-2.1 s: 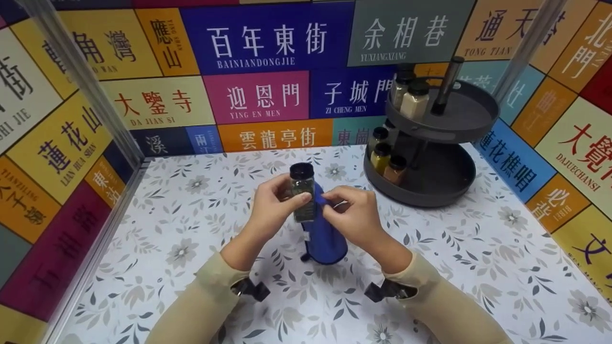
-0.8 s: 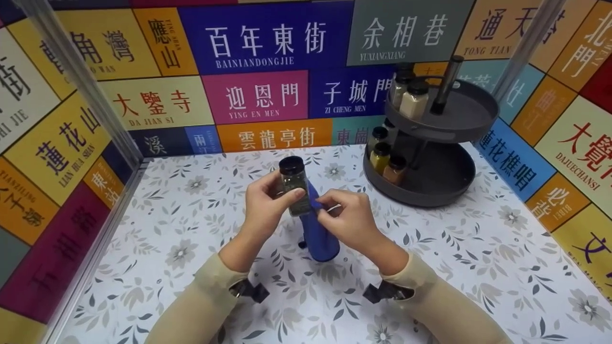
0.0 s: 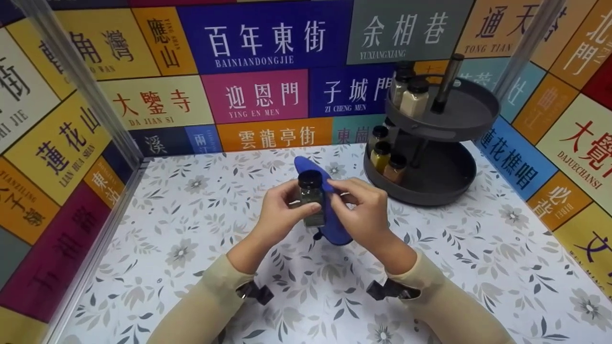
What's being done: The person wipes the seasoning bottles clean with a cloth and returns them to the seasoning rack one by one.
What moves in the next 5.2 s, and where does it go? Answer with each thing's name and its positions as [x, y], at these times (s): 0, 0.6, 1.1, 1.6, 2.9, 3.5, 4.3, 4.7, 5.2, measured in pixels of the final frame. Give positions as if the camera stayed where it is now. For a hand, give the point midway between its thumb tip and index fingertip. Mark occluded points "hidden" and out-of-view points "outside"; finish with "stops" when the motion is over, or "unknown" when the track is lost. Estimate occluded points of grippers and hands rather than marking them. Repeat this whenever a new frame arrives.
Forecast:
glass jar of green herbs with black lid: [312, 199] [292, 185] [299, 189] [311, 199] [310, 199] [293, 185] [305, 195] [288, 183] [304, 192]
blue cloth with black trim: [331, 209] [316, 225] [322, 231] [332, 212] [332, 219] [317, 232] [326, 227] [314, 231] [328, 236]
left hand: [323, 190] [304, 175] [311, 180] [324, 189] [321, 191] [304, 176] [316, 184] [299, 172] [315, 182]
right hand: [334, 183] [321, 199] [325, 196] [334, 184] [331, 188] [321, 204] [328, 191] [320, 203] [328, 195]

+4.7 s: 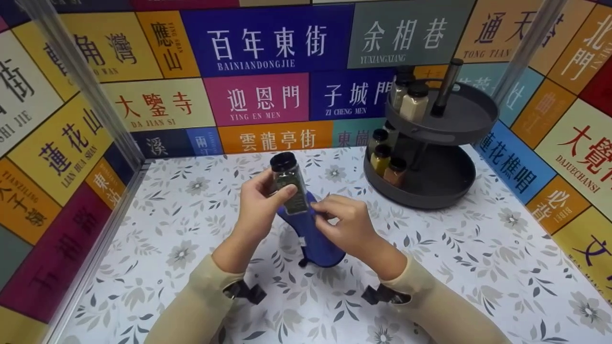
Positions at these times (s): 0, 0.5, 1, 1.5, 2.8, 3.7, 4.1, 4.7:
glass jar of green herbs with black lid: [289, 184] [305, 194] [312, 201] [291, 185] [291, 207] [303, 210] [312, 201] [310, 202]
blue cloth with black trim: [315, 233] [329, 238] [337, 233] [321, 238] [359, 200] [351, 206] [335, 207] [327, 216]
left hand: [300, 174] [316, 184] [324, 192] [303, 177] [297, 199] [309, 205] [319, 193] [321, 192]
right hand: [321, 205] [328, 197] [335, 189] [332, 196] [376, 160] [365, 167] [346, 176] [331, 188]

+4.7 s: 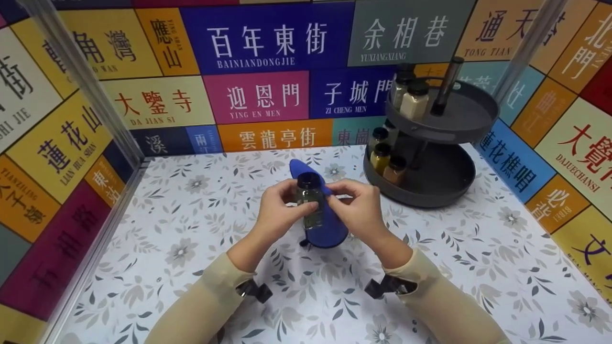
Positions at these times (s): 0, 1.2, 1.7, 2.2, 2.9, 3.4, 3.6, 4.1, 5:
glass jar of green herbs with black lid: [310, 201] [311, 201] [300, 191] [297, 188] [315, 204] [300, 189] [295, 185] [310, 196] [300, 188]
blue cloth with black trim: [327, 215] [330, 213] [320, 219] [321, 235] [335, 219] [321, 233] [320, 233] [336, 230] [322, 233]
left hand: [320, 191] [322, 192] [310, 182] [308, 179] [324, 194] [308, 179] [302, 174] [318, 190] [307, 178]
right hand: [331, 187] [332, 186] [324, 196] [325, 198] [334, 183] [324, 197] [323, 199] [333, 190] [326, 198]

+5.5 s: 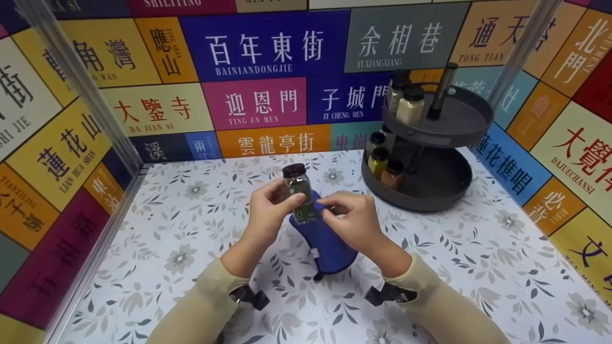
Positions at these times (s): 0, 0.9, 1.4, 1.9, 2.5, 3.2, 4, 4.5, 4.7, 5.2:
glass jar of green herbs with black lid: [299, 194] [310, 203] [289, 186] [317, 207] [301, 195] [310, 204] [303, 199] [286, 186] [296, 193] [324, 216]
blue cloth with black trim: [326, 238] [332, 234] [312, 243] [340, 233] [325, 239] [334, 242] [326, 222] [312, 247] [312, 252] [343, 227]
left hand: [309, 186] [319, 193] [299, 176] [327, 198] [309, 187] [318, 194] [313, 192] [295, 176] [303, 183] [333, 206]
right hand: [326, 201] [329, 194] [321, 205] [339, 188] [326, 200] [331, 195] [326, 200] [318, 212] [323, 205] [340, 187]

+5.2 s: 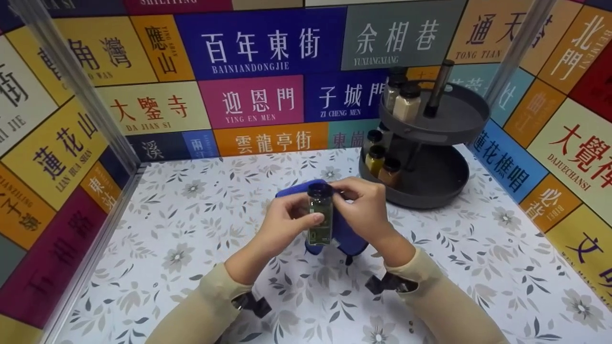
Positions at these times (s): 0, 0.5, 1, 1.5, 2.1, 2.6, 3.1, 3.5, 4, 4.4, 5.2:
glass jar of green herbs with black lid: [320, 214] [319, 208] [299, 194] [314, 206] [294, 190] [303, 197] [281, 180] [285, 198] [284, 207] [285, 208] [295, 195]
blue cloth with black trim: [339, 225] [336, 221] [321, 231] [334, 219] [318, 237] [322, 223] [312, 242] [344, 212] [349, 204] [347, 206] [339, 209]
left hand: [329, 204] [328, 195] [310, 184] [323, 196] [303, 180] [312, 188] [289, 173] [291, 191] [291, 200] [291, 198] [303, 192]
right hand: [336, 184] [333, 183] [326, 196] [335, 186] [321, 202] [327, 195] [321, 202] [353, 174] [362, 163] [360, 166] [350, 171]

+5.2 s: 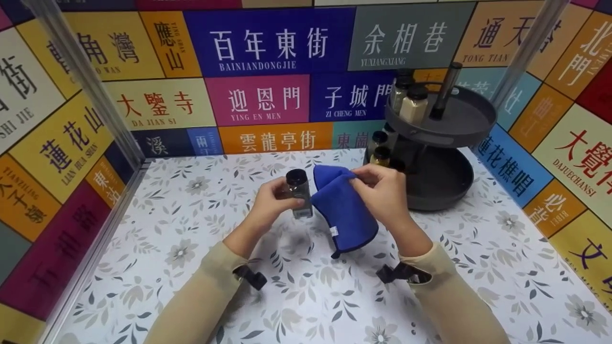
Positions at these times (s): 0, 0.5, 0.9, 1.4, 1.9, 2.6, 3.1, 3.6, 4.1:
glass jar of green herbs with black lid: [299, 194] [316, 204] [312, 200] [295, 186] [319, 205] [305, 194] [299, 188] [309, 200] [289, 182]
blue cloth with black trim: [344, 208] [332, 219] [327, 208] [311, 227] [339, 214] [321, 233] [323, 230] [328, 215] [311, 233]
left hand: [308, 191] [325, 197] [321, 192] [306, 178] [328, 201] [314, 188] [310, 182] [319, 195] [301, 175]
right hand: [356, 171] [336, 180] [330, 186] [323, 201] [341, 184] [326, 196] [327, 199] [333, 190] [321, 204]

